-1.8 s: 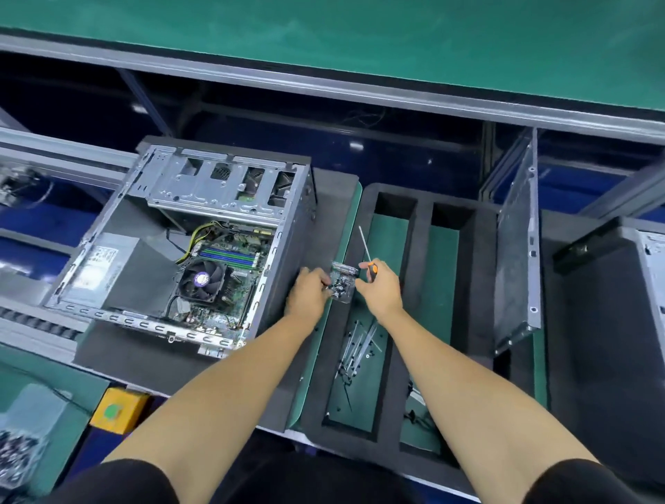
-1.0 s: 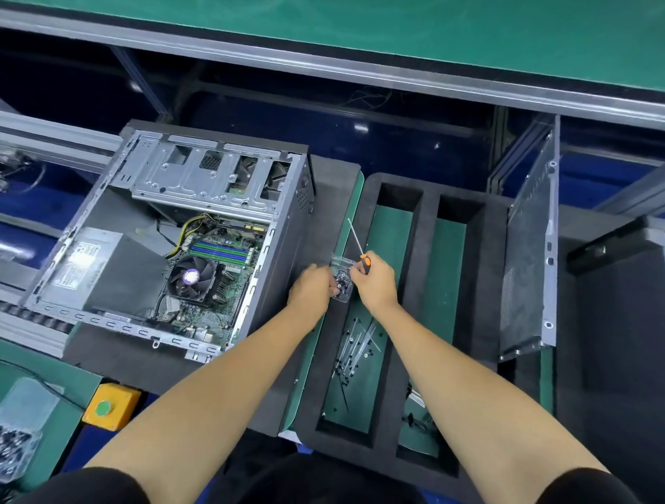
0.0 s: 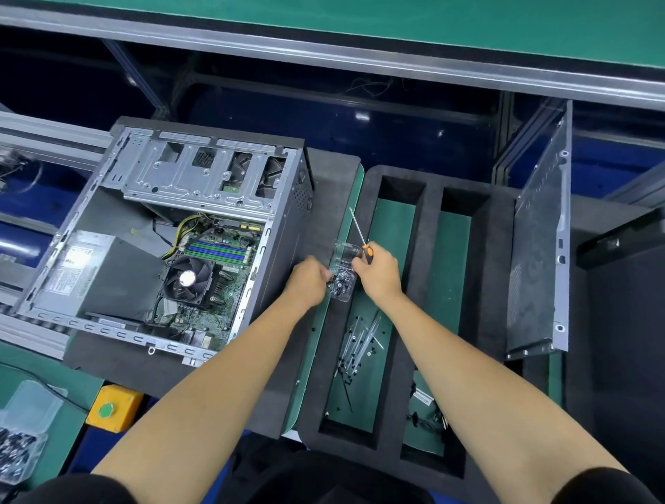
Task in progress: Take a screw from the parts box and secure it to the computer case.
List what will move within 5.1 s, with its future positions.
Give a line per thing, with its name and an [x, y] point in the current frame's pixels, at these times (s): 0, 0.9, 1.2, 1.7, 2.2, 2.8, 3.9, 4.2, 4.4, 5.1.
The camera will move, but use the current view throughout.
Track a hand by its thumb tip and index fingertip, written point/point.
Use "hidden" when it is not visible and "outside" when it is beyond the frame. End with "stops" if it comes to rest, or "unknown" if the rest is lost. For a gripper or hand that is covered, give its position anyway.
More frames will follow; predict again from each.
left hand: [325, 275]/[322, 277] [330, 260]/[338, 270] [329, 256]/[341, 261] [336, 254]/[338, 256] [327, 251]/[325, 256] [313, 284]/[325, 283] [328, 270]/[324, 280] [320, 272]/[326, 267] [336, 274]/[331, 276] [326, 285]/[329, 288]

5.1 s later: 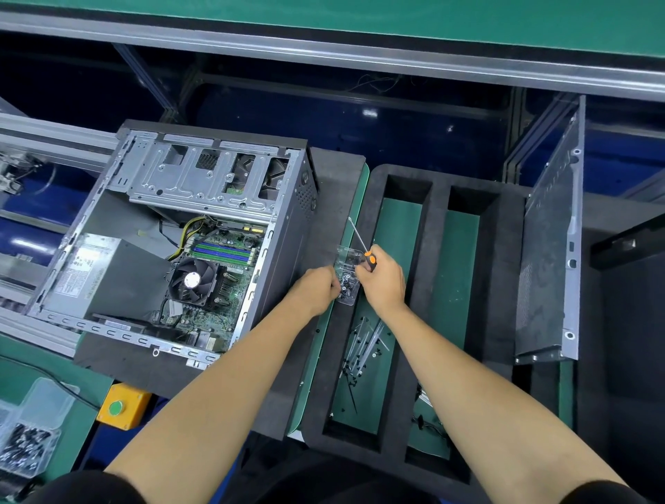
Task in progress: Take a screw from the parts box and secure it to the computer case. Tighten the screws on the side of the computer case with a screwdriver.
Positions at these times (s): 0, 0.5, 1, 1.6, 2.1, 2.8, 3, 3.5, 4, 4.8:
orange-handled screwdriver: [368, 254] [369, 262] [381, 268] [209, 271] [37, 348] [27, 399] [45, 404] [63, 400] [78, 384] [78, 383]
small metal screw: hidden hidden hidden [169, 221] [31, 274] [29, 336] [50, 347] [85, 342] [87, 336] [86, 335]
left hand: [330, 287]/[333, 290] [324, 263]/[322, 272] [332, 266]/[334, 269] [172, 230]/[180, 240] [30, 266]/[26, 282] [31, 328]/[29, 340] [47, 341]/[60, 347] [77, 337]/[98, 342] [82, 326]/[97, 339] [80, 323]/[92, 339]
right hand: [364, 270]/[373, 271] [370, 282]/[369, 278] [384, 279]/[379, 286] [219, 276]/[216, 289] [50, 347]/[38, 364] [37, 402]/[30, 418] [53, 409]/[49, 426] [67, 410]/[61, 420] [79, 393]/[75, 405] [81, 391]/[72, 402]

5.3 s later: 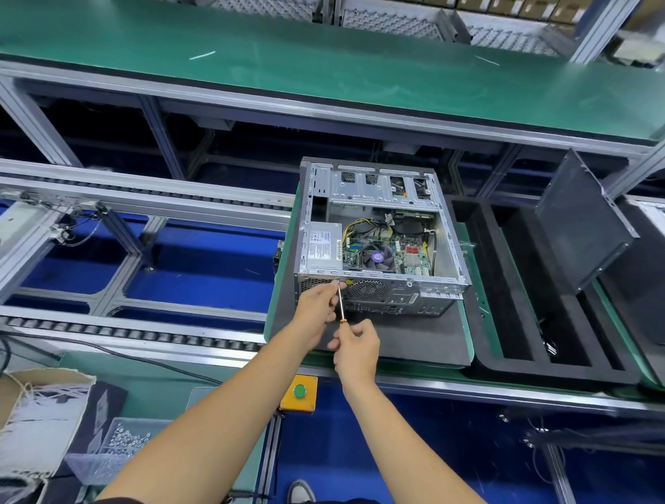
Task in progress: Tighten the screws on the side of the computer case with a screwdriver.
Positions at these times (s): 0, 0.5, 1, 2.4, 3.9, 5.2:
left hand: [333, 285]/[345, 288] [335, 279]/[347, 289] [341, 287]/[350, 301] [337, 289]/[346, 300] stops
right hand: [344, 328]/[343, 336] [344, 327]/[341, 336] [336, 328]/[331, 334] [344, 330]/[330, 339] [343, 332]/[347, 337] [337, 328]/[337, 337]

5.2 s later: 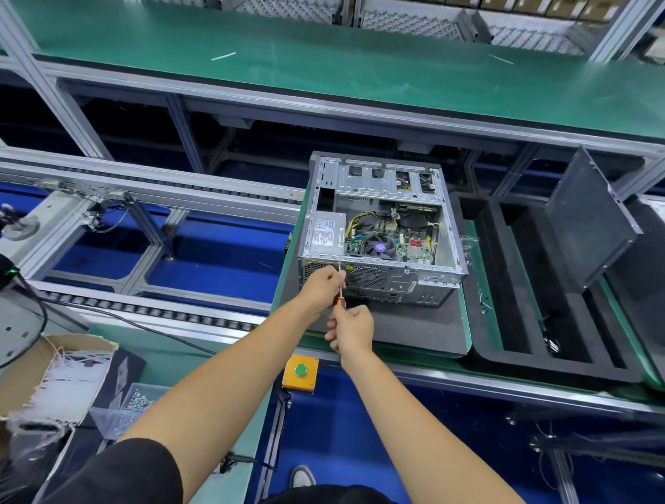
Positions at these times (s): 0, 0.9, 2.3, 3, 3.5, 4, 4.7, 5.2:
left hand: [342, 271]/[342, 286] [344, 271]/[338, 283] [342, 273]/[335, 283] [339, 270]/[344, 289] [334, 224]/[324, 235] [343, 218]/[327, 217] stops

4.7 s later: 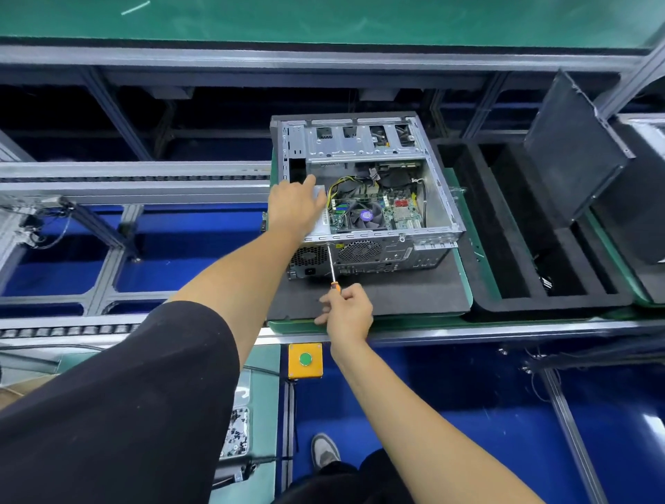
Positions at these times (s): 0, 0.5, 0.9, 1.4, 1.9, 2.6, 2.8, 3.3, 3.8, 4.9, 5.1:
orange-handled screwdriver: [336, 285] [334, 285] [335, 284] [333, 285] [334, 281] [335, 285] [335, 284] [333, 287] [352, 299] [349, 310] [350, 308]
left hand: [318, 189]/[304, 197] [317, 188]/[305, 195] [318, 189]/[305, 194] [318, 189]/[305, 194] [319, 190]/[304, 194] [319, 190]/[304, 194] [320, 190]/[304, 193] [309, 187]/[303, 192] [255, 255]/[261, 242] [326, 292]/[329, 278] [329, 290]/[329, 277]
right hand: [334, 294]/[334, 302] [329, 303]/[335, 302] [338, 295]/[337, 304] [331, 297]/[340, 298] [327, 296]/[331, 287] [329, 297]/[340, 294] [333, 298]/[342, 300] [324, 296]/[324, 295] [350, 312]/[351, 312] [349, 319]/[351, 324] [351, 318]/[353, 322]

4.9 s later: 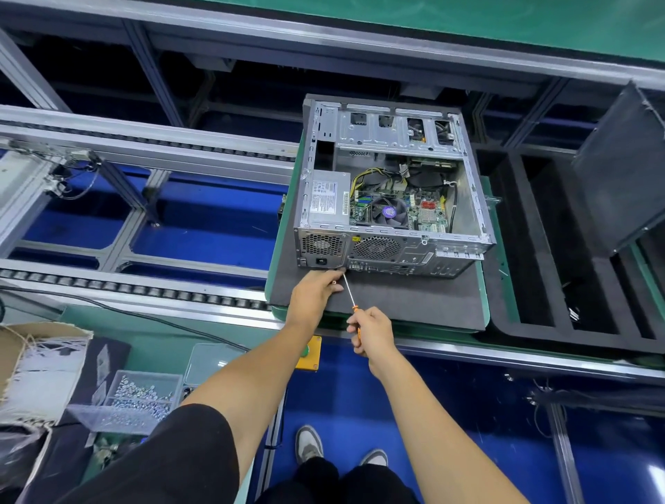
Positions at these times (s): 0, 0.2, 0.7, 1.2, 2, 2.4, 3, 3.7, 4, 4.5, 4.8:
orange-handled screwdriver: [355, 308] [357, 306] [348, 309] [333, 306] [332, 296] [322, 284] [314, 277] stops
small metal screw: [344, 272] [346, 271] [325, 271] [307, 268] [312, 255] [310, 246] [311, 240] stops
left hand: [335, 285]/[340, 271] [338, 283]/[340, 270] [319, 269]/[313, 273] [304, 258]/[309, 265] [314, 244]/[319, 255] [311, 244]/[319, 250] [309, 238]/[315, 242] [311, 245]/[317, 243] [315, 243]/[314, 245] [314, 246]/[289, 236] [313, 241]/[293, 237]
right hand: [354, 317]/[355, 323] [356, 316]/[357, 321] [349, 317]/[350, 323] [336, 312]/[340, 322] [330, 310]/[334, 313] [322, 295]/[323, 299] [314, 289]/[312, 291] [308, 284]/[294, 292] [305, 290]/[299, 295] [294, 296]/[292, 296] [307, 285]/[299, 290]

